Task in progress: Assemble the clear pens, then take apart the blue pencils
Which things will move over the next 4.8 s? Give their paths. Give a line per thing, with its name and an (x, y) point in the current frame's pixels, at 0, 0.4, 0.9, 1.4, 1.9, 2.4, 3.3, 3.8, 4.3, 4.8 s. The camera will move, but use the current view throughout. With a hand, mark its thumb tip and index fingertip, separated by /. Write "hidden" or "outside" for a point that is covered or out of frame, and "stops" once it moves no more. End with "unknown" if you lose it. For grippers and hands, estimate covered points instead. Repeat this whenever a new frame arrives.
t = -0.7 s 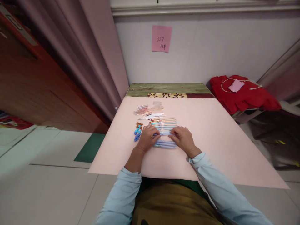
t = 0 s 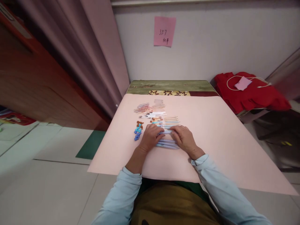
blue pen: (167, 141) (167, 141) (167, 141) (167, 141) (167, 141) (167, 141) (168, 135) stops
right hand: (172, 132)/(170, 131) (171, 135)/(170, 135) (171, 134)/(173, 138) (171, 135)/(173, 136) (170, 136)/(172, 134) (170, 136)/(173, 135) (172, 137)/(174, 137) (171, 137)/(171, 136) (172, 135)/(174, 139) (170, 138)/(174, 140)

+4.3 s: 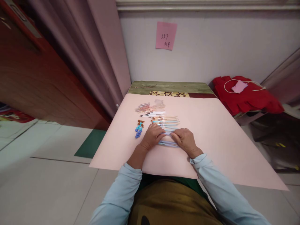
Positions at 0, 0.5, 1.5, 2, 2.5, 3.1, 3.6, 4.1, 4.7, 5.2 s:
blue pen: (167, 142) (167, 142) (167, 142) (167, 142) (167, 142) (167, 137) (167, 137) (168, 137) (169, 136) (167, 137)
right hand: (171, 133)/(174, 137) (170, 136)/(173, 138) (169, 136)/(170, 134) (170, 136)/(173, 136) (171, 143)/(172, 141) (172, 138)/(173, 138) (172, 137)/(172, 140) (173, 137)/(173, 139) (173, 137)/(173, 141) (169, 139)/(171, 142)

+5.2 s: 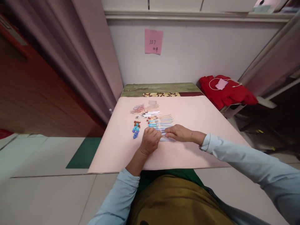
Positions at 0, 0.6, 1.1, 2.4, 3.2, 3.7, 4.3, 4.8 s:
right hand: (165, 135)/(168, 138) (169, 134)/(170, 134) (170, 134)/(171, 135) (167, 141)/(170, 139) (168, 139)/(167, 138) stops

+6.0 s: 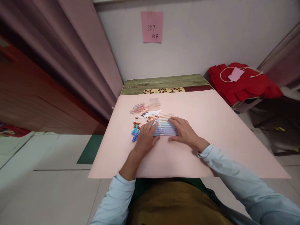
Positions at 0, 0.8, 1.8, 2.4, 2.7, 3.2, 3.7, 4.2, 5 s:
bunch of blue and orange pens: (162, 126) (160, 124) (160, 127) (161, 126) (162, 125) (161, 125) (160, 126) (159, 126) (156, 126)
left hand: (158, 136)/(159, 124) (159, 139)/(159, 117) (159, 132)/(160, 124) (161, 132)/(159, 120) (165, 130)/(166, 121) (163, 125)/(166, 121) (161, 124)/(163, 124) (161, 124)/(162, 125) (170, 127)/(170, 125)
right hand: (169, 139)/(169, 120) (168, 136)/(164, 116) (169, 127)/(167, 124) (176, 125)/(173, 122) (172, 125)/(171, 123) (170, 126)/(170, 124) (172, 126)/(171, 122) (177, 127)/(175, 121) (178, 127)/(177, 122)

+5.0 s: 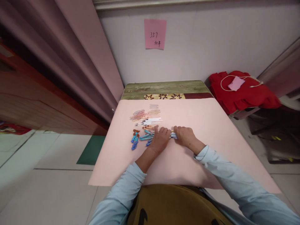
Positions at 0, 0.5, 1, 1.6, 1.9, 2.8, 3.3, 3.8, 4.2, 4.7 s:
bunch of blue and orange pens: (156, 135) (152, 135) (152, 136) (153, 137) (152, 137) (151, 139) stops
bunch of pen barrels: (175, 134) (183, 132) (183, 131) (181, 126) (175, 129) (175, 129) (174, 130) (173, 132) (171, 130) (170, 132)
right hand: (177, 137)/(176, 131) (182, 134)/(185, 129) (183, 136)/(184, 130) (179, 132)/(181, 126) (176, 134)/(175, 129) (175, 135)/(175, 129) (174, 138)/(174, 128) (174, 135)/(174, 128) (170, 132)/(170, 125) (167, 144)/(167, 123)

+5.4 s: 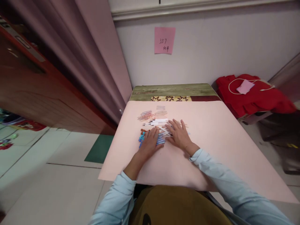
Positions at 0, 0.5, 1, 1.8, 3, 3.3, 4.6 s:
left hand: (162, 144)/(160, 130) (164, 143)/(160, 130) (162, 144)/(161, 134) (159, 145)/(157, 138) (158, 147)/(153, 145) (145, 144)/(145, 138) (162, 129)/(160, 127)
right hand: (167, 137)/(167, 125) (167, 133)/(166, 128) (168, 130)/(168, 124) (159, 129)/(159, 128) (157, 130)/(158, 129) (161, 129)/(161, 130) (170, 125)/(168, 121)

